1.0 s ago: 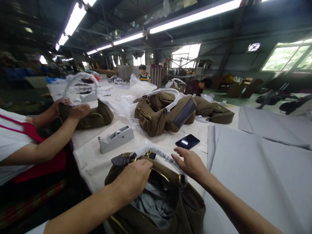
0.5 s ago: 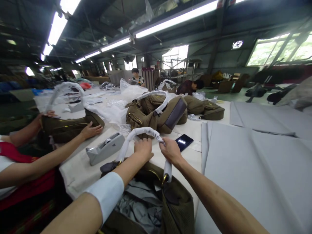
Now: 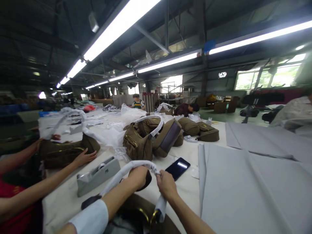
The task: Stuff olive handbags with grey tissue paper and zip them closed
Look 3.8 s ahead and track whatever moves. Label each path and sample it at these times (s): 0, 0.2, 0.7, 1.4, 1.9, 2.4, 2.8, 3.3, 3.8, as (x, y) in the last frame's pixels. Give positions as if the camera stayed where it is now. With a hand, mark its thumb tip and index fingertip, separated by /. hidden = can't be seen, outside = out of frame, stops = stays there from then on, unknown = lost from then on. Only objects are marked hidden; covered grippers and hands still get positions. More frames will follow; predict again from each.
olive handbag with wrapped handle: (139, 218) outside outside outside outside outside outside outside outside
coiled black strap: (145, 179) (145, 202) outside outside outside outside hidden hidden hidden
left hand: (146, 178)/(148, 175) (133, 201)/(142, 197) outside outside outside/(132, 232) outside outside unknown
right hand: (160, 173)/(158, 177) (161, 172)/(162, 176) (139, 212)/(137, 197) (146, 196)/(149, 196) unknown

